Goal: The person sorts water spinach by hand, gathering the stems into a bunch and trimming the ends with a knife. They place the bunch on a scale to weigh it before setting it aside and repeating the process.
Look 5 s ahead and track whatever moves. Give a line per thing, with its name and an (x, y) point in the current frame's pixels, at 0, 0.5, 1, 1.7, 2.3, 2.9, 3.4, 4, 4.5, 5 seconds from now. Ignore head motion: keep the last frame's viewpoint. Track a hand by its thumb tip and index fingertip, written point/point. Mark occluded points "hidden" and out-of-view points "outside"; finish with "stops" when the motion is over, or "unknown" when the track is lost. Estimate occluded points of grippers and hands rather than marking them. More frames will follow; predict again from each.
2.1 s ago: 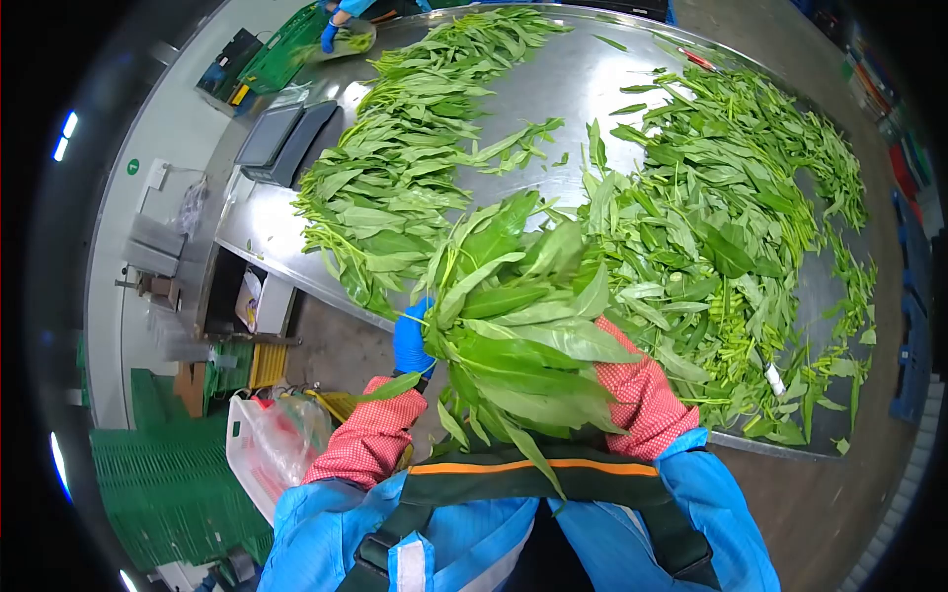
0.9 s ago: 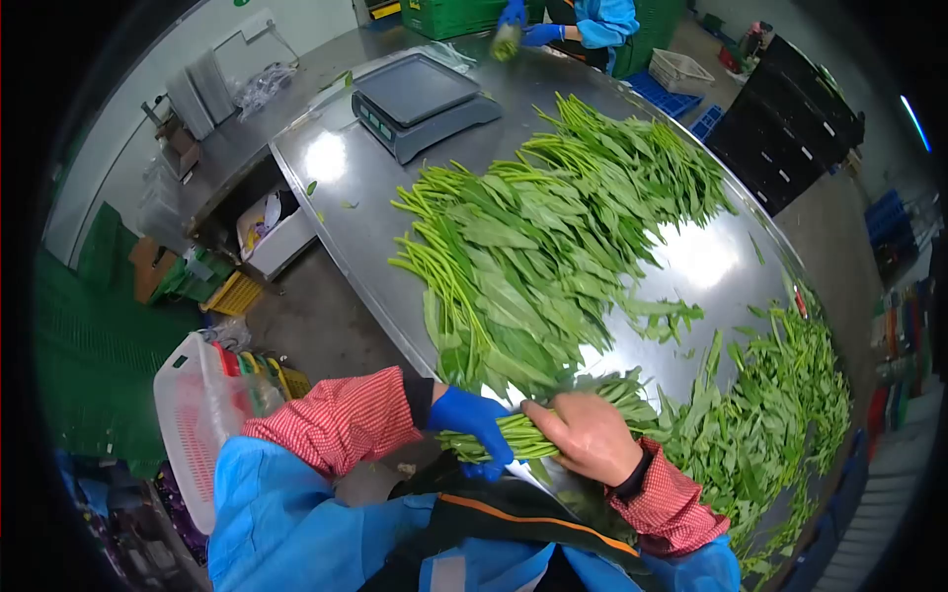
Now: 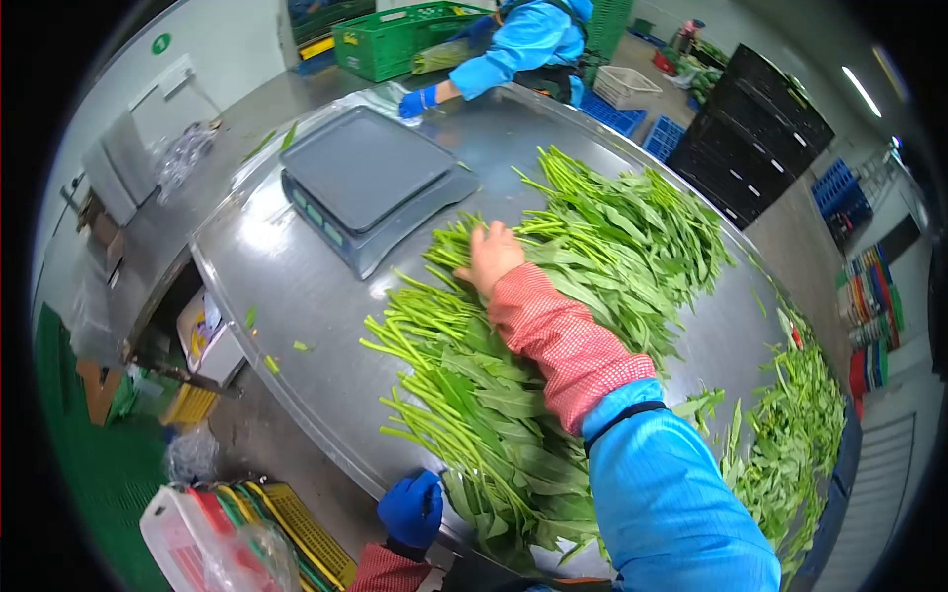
long-stemmed water spinach bunch: hidden hidden hidden (798, 459) (791, 462) (803, 461) (831, 458) (843, 504) (763, 550) (743, 572)
left hand: (435, 489)/(435, 482) (420, 477)/(420, 469) (691, 548)/(692, 543) (740, 564)/(737, 563) (732, 568)/(731, 565) (729, 564)/(728, 563) (730, 566)/(728, 565) (763, 566)/(774, 553) (752, 580)/(771, 569) (763, 575)/(764, 561)
right hand: (462, 270)/(485, 233) (575, 487)/(591, 469) (774, 526)/(783, 520) (801, 493)/(816, 469) (799, 488)/(800, 475) (802, 492)/(816, 477) (811, 494)/(806, 493) (820, 530)/(814, 527) (767, 587)/(755, 584) (767, 587)/(772, 581)

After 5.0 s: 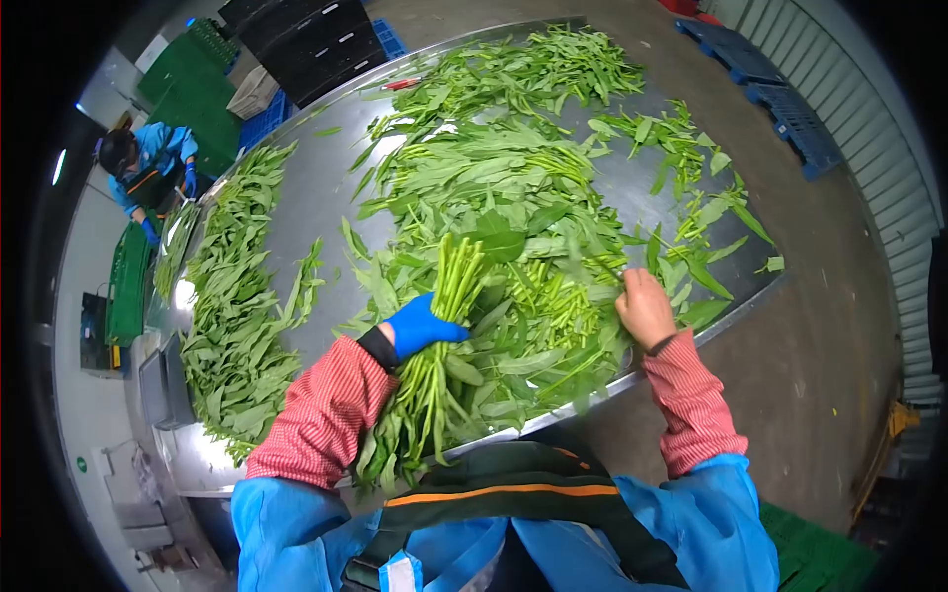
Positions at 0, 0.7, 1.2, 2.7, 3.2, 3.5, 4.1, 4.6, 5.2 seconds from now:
long-stemmed water spinach bunch: (432, 355) (408, 389) (345, 342) (365, 325) (364, 357) (353, 355) (337, 365) (343, 367) (362, 370)
white-handled knife: (619, 277) (532, 319) (533, 290) (544, 303) stops
left hand: (467, 335)/(469, 311) (443, 345)/(441, 310) (318, 278)/(327, 244) (385, 387)/(315, 344) (341, 394)/(312, 345) (350, 413)/(314, 355) (311, 407)/(280, 364) (324, 411)/(290, 369) (330, 413)/(307, 365)
right hand: (626, 294)/(627, 279) (546, 339)/(545, 336) (532, 313)/(549, 259) (382, 358)/(376, 351) (435, 329)/(430, 325) (431, 299)/(416, 279) (419, 293)/(425, 269) (448, 256)/(442, 247) (405, 317)/(395, 299)

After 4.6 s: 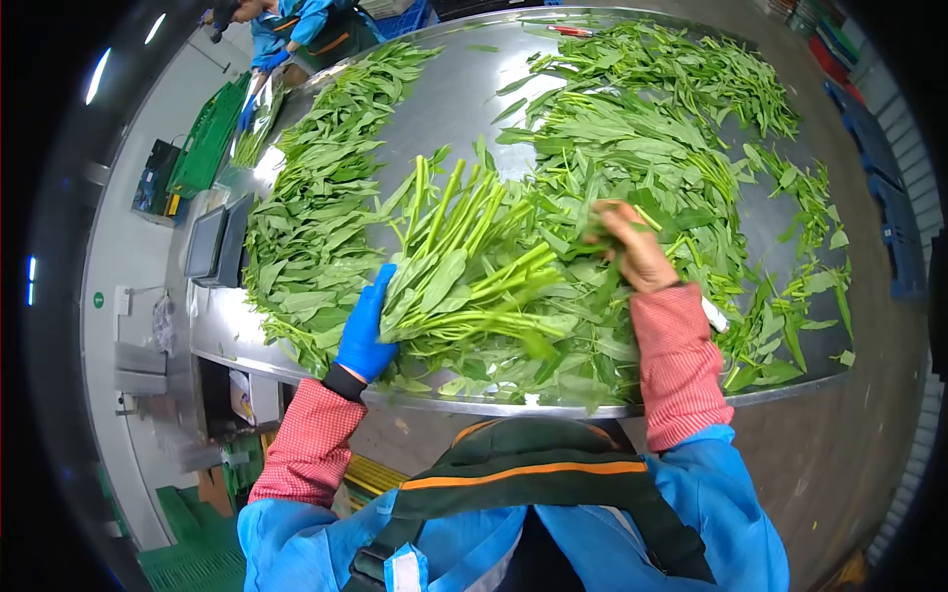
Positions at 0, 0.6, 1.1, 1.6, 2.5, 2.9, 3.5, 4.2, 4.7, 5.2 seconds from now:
long-stemmed water spinach bunch: (441, 284) (463, 294) (461, 290) (471, 313) (440, 316) (444, 318) (441, 310) (429, 293) (434, 295) (405, 300)
left hand: (408, 325)/(389, 268) (414, 329)/(414, 271) (397, 311)/(417, 261) (407, 333)/(425, 276) (383, 317)/(414, 290) (385, 323)/(412, 300) (403, 334)/(401, 277) (397, 329)/(392, 274) (408, 335)/(403, 283) (397, 341)/(409, 315)
right hand: (610, 217)/(600, 204) (547, 260)/(539, 237) (496, 273)/(497, 268) (547, 259)/(533, 218) (565, 277)/(564, 232) (620, 201)/(600, 204) (549, 284)/(533, 285) (542, 272)/(546, 267) (542, 271)/(530, 247) (561, 286)/(571, 234)

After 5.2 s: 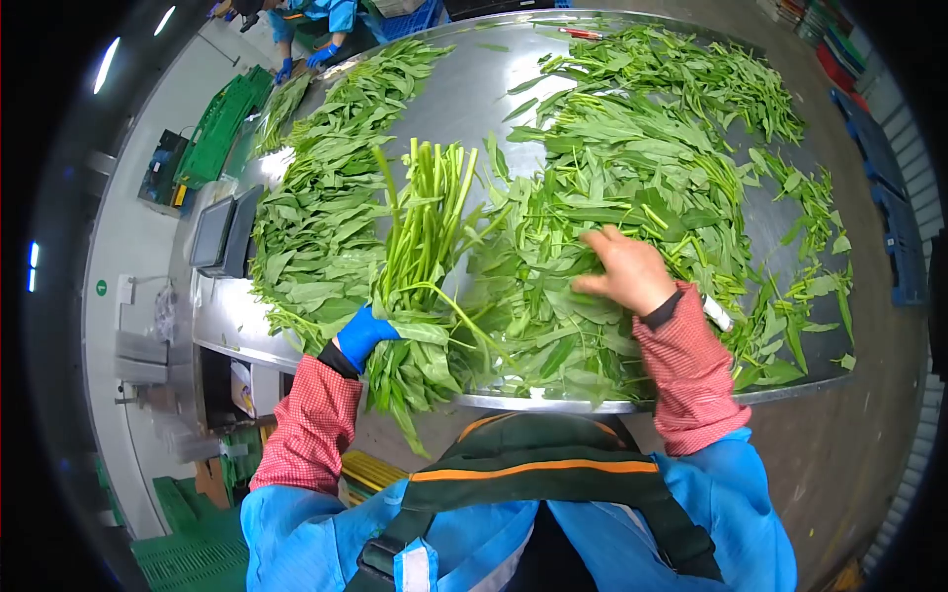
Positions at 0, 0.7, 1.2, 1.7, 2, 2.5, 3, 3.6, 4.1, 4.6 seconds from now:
long-stemmed water spinach bunch: (415, 289) (392, 283) (395, 289) (431, 294) (440, 293) (429, 297) (436, 300) (416, 281) (424, 262) (432, 280)
left hand: (406, 329)/(419, 304) (389, 350)/(405, 332) (392, 334)/(411, 318) (426, 355)/(443, 317) (436, 353)/(451, 305) (424, 360)/(441, 320) (430, 360)/(440, 311) (412, 321)/(403, 280) (422, 307)/(423, 265) (409, 317)/(402, 271)
right hand: (570, 277)/(580, 228) (508, 271)/(512, 240) (529, 247)/(528, 268) (505, 255)/(500, 257) (506, 246)/(496, 253) (557, 205)/(547, 209) (592, 203)/(587, 215) (649, 208)/(624, 203) (483, 296)/(495, 265) (536, 285)/(538, 287)

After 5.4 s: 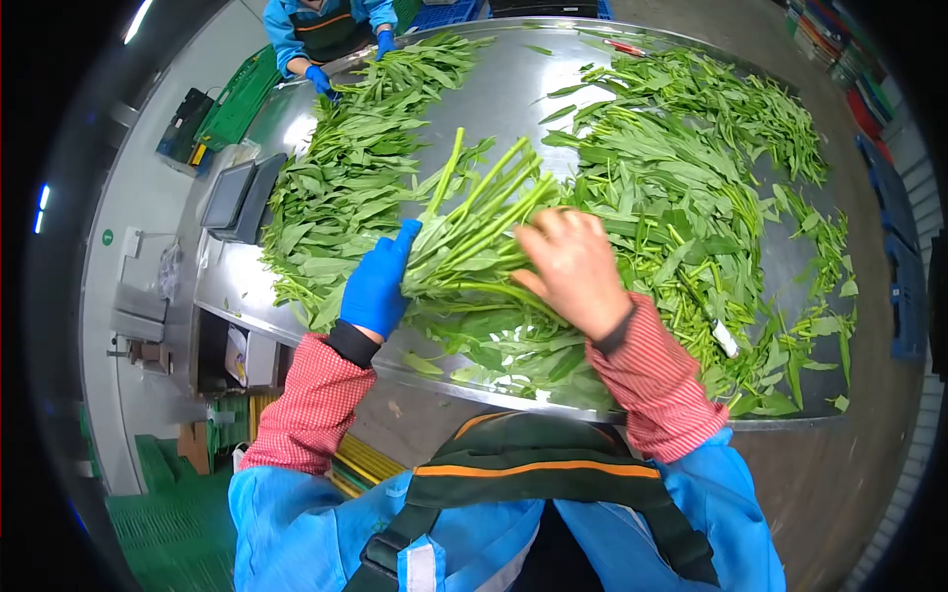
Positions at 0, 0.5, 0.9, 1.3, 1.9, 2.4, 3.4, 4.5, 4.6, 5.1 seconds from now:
long-stemmed water spinach bunch: (447, 259) (438, 251) (436, 260) (452, 255) (401, 239) (494, 298) (511, 284) (460, 291) (468, 293) (461, 298)
left hand: (402, 284)/(412, 223) (406, 286)/(400, 234) (404, 294)/(396, 243) (417, 292)/(408, 242) (400, 281)/(410, 246) (483, 348)/(490, 285) (532, 285)/(503, 231) (444, 313)/(480, 323) (448, 320)/(486, 332) (459, 361)/(487, 349)
right hand: (525, 269)/(530, 236) (561, 255)/(572, 228) (639, 223)/(626, 232) (569, 252)/(572, 285) (529, 326)/(516, 315) (602, 230)/(525, 212) (559, 202)/(517, 207) (462, 369)/(438, 353) (477, 381)/(460, 353) (515, 379)/(505, 362)

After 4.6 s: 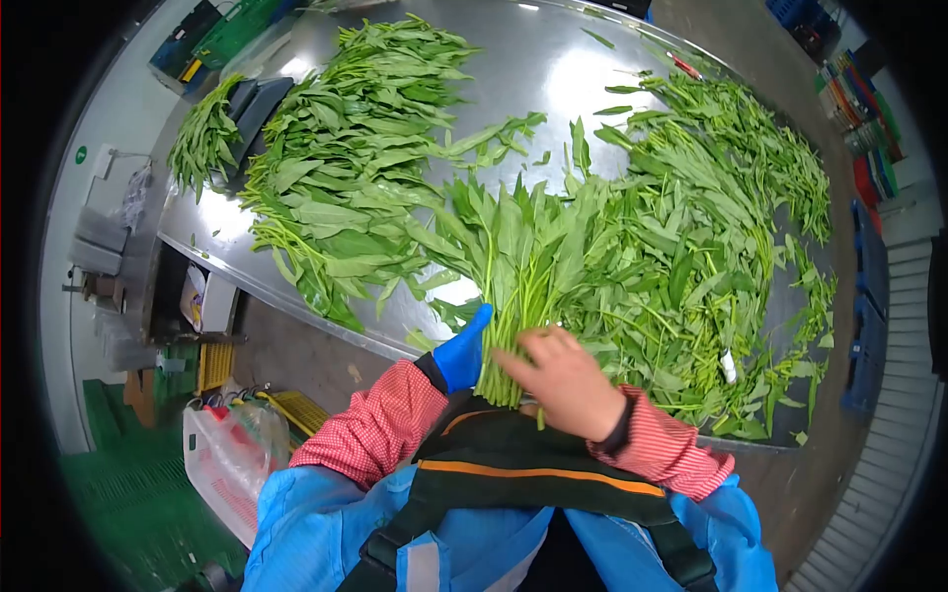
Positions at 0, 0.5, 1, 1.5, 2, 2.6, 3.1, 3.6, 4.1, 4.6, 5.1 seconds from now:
long-stemmed water spinach bunch: (514, 281) (509, 287) (517, 286) (511, 296) (506, 295) (502, 299) (499, 296) (506, 304) stops
left hand: (489, 309)/(523, 326) (503, 359)/(525, 346) (503, 354)/(518, 342) (497, 372)/(511, 357) (487, 369)/(512, 366) (487, 372)/(517, 357) (485, 369)/(507, 357) (512, 410)/(515, 413) (515, 373)/(530, 363) (516, 381)/(530, 368) (508, 389)/(521, 371)
right hand: (530, 387)/(519, 355) (558, 384)/(544, 363) (555, 335)/(534, 345) (532, 358)/(525, 355) (531, 354)/(526, 364) (532, 377)/(563, 385) (526, 353)/(535, 354) (487, 404)/(491, 400) (558, 341)/(566, 335) (551, 352)/(560, 350) (517, 402)/(534, 400)

